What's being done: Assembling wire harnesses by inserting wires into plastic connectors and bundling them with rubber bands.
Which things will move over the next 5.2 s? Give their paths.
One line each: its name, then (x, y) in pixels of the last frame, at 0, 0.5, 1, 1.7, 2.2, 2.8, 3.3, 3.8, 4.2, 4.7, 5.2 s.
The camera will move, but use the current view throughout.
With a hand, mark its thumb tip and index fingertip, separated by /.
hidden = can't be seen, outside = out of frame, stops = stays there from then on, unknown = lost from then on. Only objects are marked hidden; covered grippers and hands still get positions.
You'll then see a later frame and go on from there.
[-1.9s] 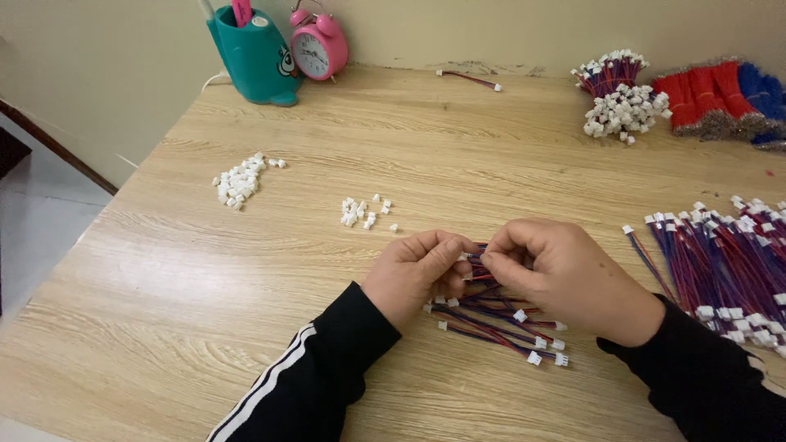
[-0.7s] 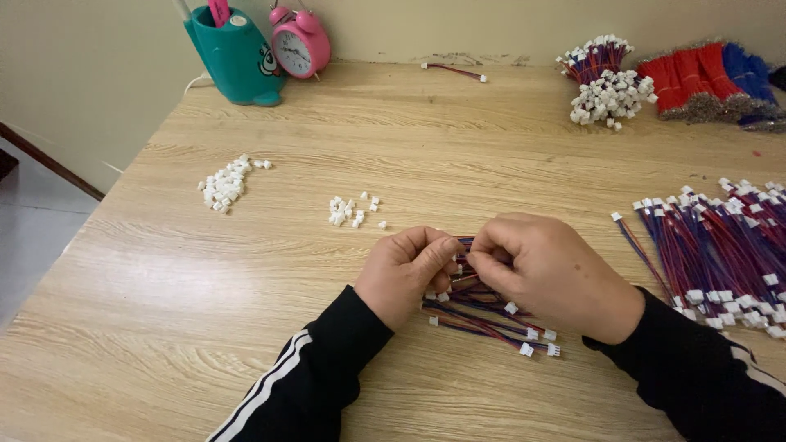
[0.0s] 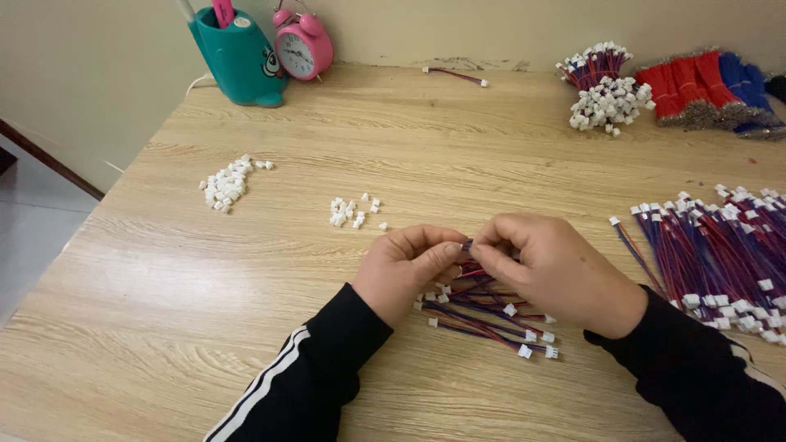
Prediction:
bundle of red and blue wire harnesses: (484, 304) (484, 304) (484, 304) (484, 304) (484, 304) (480, 286) (492, 295) (498, 290) (485, 283) (477, 287) (499, 269)
left hand: (463, 245)/(465, 240) (447, 237)/(454, 238) (447, 238)/(455, 239) (447, 245)/(454, 242) (450, 242)/(453, 238) (427, 241)/(428, 220) (473, 309)/(460, 230) (499, 264)/(477, 208) (462, 234)/(454, 201) (409, 228)/(410, 194) (442, 240)/(439, 205)
right hand: (477, 249)/(473, 255) (470, 254)/(472, 256) (475, 248)/(480, 254) (475, 251)/(483, 253) (470, 251)/(472, 247) (470, 322)/(491, 230) (507, 284)/(501, 252) (526, 267)/(532, 235) (542, 254)/(534, 233) (460, 354)/(471, 230) (502, 277)/(498, 259)

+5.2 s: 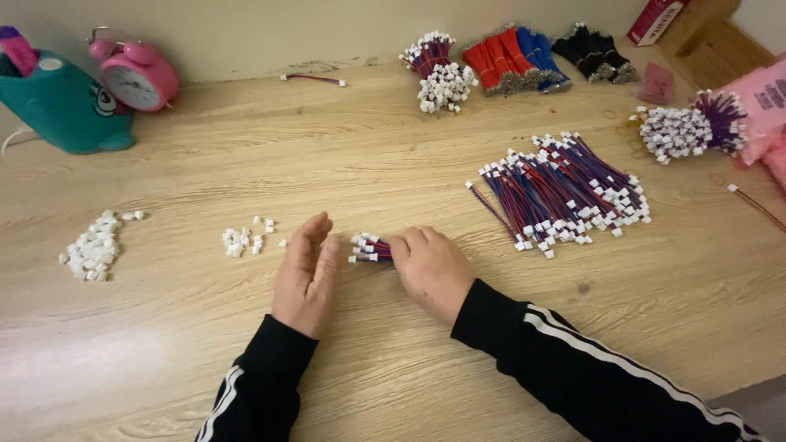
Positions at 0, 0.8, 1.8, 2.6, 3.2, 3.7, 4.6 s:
bundle of red and blue wire harnesses: (391, 250) (418, 251) (456, 240) (463, 244) (462, 243) (459, 242) (450, 231)
handful of red and blue wire harnesses: hidden hidden (517, 201) (517, 201) (494, 212) (485, 214) (561, 183)
left hand: (334, 244)/(324, 213) (418, 218)/(430, 230) (463, 198)/(472, 207) (493, 215)/(479, 211) (487, 214)/(480, 228) (485, 199)/(486, 211) (469, 195)/(475, 193)
right hand: (395, 256)/(389, 242) (435, 259)/(421, 221) (498, 214)/(538, 196) (507, 207)/(529, 204) (494, 218)/(492, 205) (482, 211)/(488, 215) (520, 184)/(512, 192)

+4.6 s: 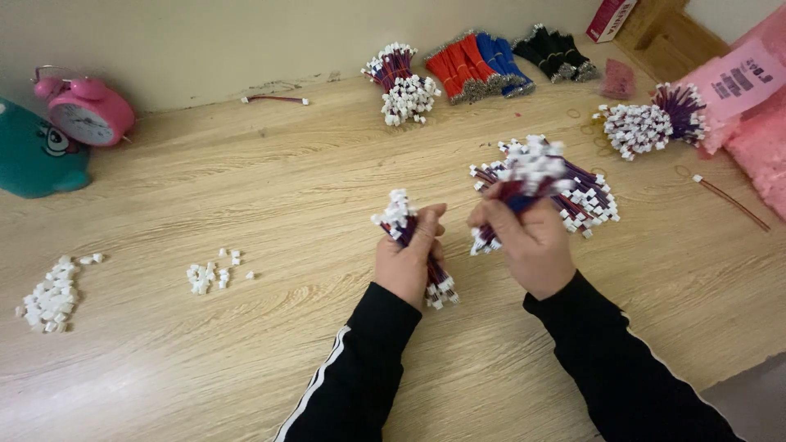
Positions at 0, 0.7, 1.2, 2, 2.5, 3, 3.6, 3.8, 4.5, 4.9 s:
bundle of red and blue wire harnesses: (416, 250) (411, 252) (428, 249) (443, 262) (439, 263) (437, 262) (433, 262) (413, 245) (416, 253) (414, 254)
handful of red and blue wire harnesses: (518, 196) (489, 217) (458, 215) hidden hidden hidden hidden hidden hidden hidden
handful of red and blue wire harnesses: hidden hidden hidden hidden (514, 200) (504, 214) (502, 209) (500, 207) (475, 243) (469, 242)
left hand: (432, 211)/(440, 209) (424, 212)/(433, 215) (482, 244)/(457, 224) (461, 222)/(463, 239) (442, 220)/(452, 226) (444, 219)/(447, 228) (442, 220)/(443, 227) (422, 204)/(424, 210) (431, 216)/(434, 221) (428, 211)/(432, 218)
right hand: (479, 201)/(472, 208) (461, 209)/(461, 231) (446, 209)/(446, 222) (472, 176)/(462, 156) (494, 176)/(492, 165) (487, 227)/(517, 197) (496, 217)/(510, 209) (496, 222)/(501, 206) (480, 249)/(469, 240) (471, 249)/(467, 248)

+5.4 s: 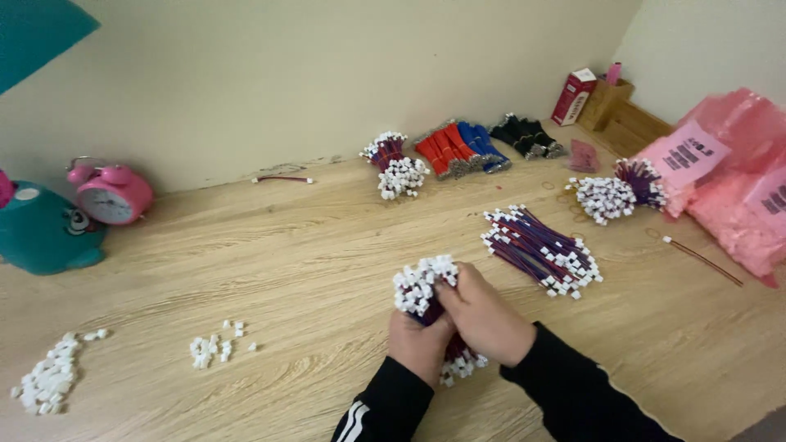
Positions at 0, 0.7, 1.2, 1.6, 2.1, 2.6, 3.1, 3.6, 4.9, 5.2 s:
bundle of red and blue wire harnesses: (436, 316) (414, 316) (419, 318) (411, 314) (413, 318) (438, 317) (434, 327) (417, 318) (419, 319) (410, 312)
handful of red and blue wire harnesses: hidden (520, 255) (497, 274) (496, 270) (489, 290) (460, 272) hidden hidden hidden hidden
handful of red and blue wire harnesses: hidden hidden hidden hidden hidden hidden hidden (511, 266) (528, 221) (515, 244)
left hand: (460, 310)/(456, 293) (417, 284)/(417, 289) (433, 285)/(430, 289) (433, 282)/(429, 289) (438, 294)/(433, 296) (464, 291)/(453, 282) (459, 298)/(445, 288) (436, 286)/(431, 291) (439, 290)/(436, 294) (432, 282)/(429, 281)
right hand: (436, 282)/(435, 275) (507, 268)/(536, 255) (494, 277)/(509, 273) (486, 280)/(492, 276) (500, 300)/(505, 296) (456, 277)/(470, 292) (450, 270)/(433, 262) (512, 277)/(527, 248) (527, 231)/(534, 245) (524, 259)/(531, 255)

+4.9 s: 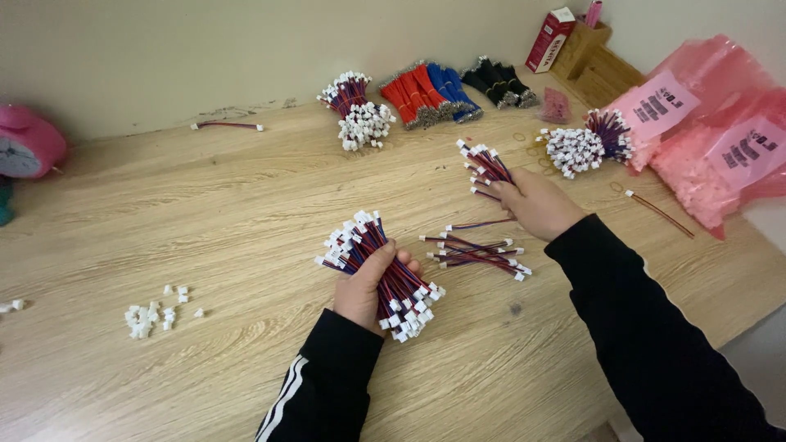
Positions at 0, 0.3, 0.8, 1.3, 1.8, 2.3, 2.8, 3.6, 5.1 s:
bundle of red and blue wire harnesses: (381, 275) (372, 268) (374, 272) (400, 274) (404, 272) (367, 263) (370, 264) (390, 279) (386, 267)
handful of red and blue wire harnesses: (497, 172) (483, 196) (452, 239) (452, 245) hidden hidden hidden hidden hidden
small bunch of red and blue wire harnesses: (476, 252) (476, 252) (476, 252) (476, 252) (476, 252) (469, 246) (469, 235) (441, 261) hidden
left hand: (402, 244)/(399, 249) (394, 236)/(391, 236) (402, 243)/(399, 243) (447, 248)/(429, 228) (434, 255)/(419, 233) (391, 239)/(386, 231) (394, 239)/(390, 230) (423, 264)/(420, 253) (405, 242)/(404, 233)
right hand: (495, 182)/(502, 197) (491, 211)/(499, 207) (470, 244)/(477, 243) (432, 221)/(438, 237) (410, 260)/(409, 265) (470, 252)/(480, 246) (464, 246)/(472, 245) (453, 257)/(453, 254) (506, 203)/(519, 193)

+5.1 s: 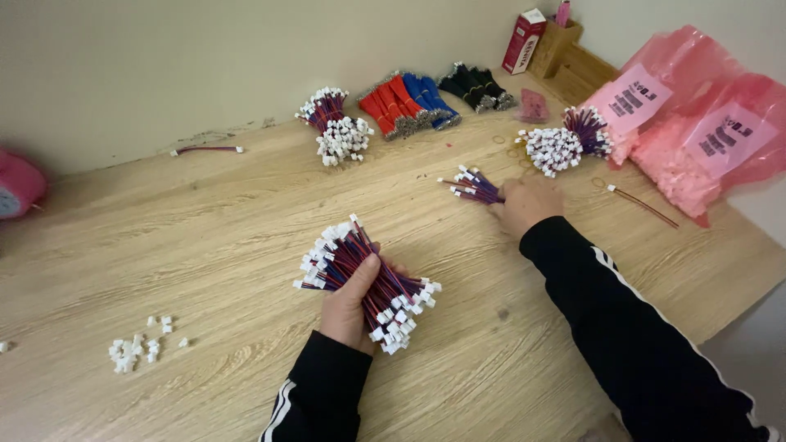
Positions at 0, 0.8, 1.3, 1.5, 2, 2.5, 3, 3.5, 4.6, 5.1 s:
bundle of red and blue wire harnesses: (367, 284) (354, 283) (348, 282) (348, 283) (348, 283) (322, 275) (359, 285) (376, 287) (362, 286) (361, 286)
small bunch of red and blue wire harnesses: (488, 193) (462, 202) (447, 257) (449, 256) (438, 231) (440, 226) (415, 267) (426, 254) hidden hidden
left hand: (385, 257)/(384, 248) (375, 261)/(369, 249) (370, 258)/(365, 246) (370, 259)/(365, 248) (372, 259)/(366, 245) (339, 251)/(333, 237) (391, 265)/(383, 249) (417, 265)/(400, 241) (386, 260)/(381, 247) (389, 259)/(382, 247)
right hand: (489, 207)/(502, 196) (460, 214)/(463, 202) (486, 286)/(485, 263) (462, 285)/(460, 239) (443, 243)/(451, 234) (448, 239)/(460, 231) (420, 269)/(431, 268) (404, 222)/(394, 229) (493, 231)/(502, 212) (490, 210)/(503, 203)

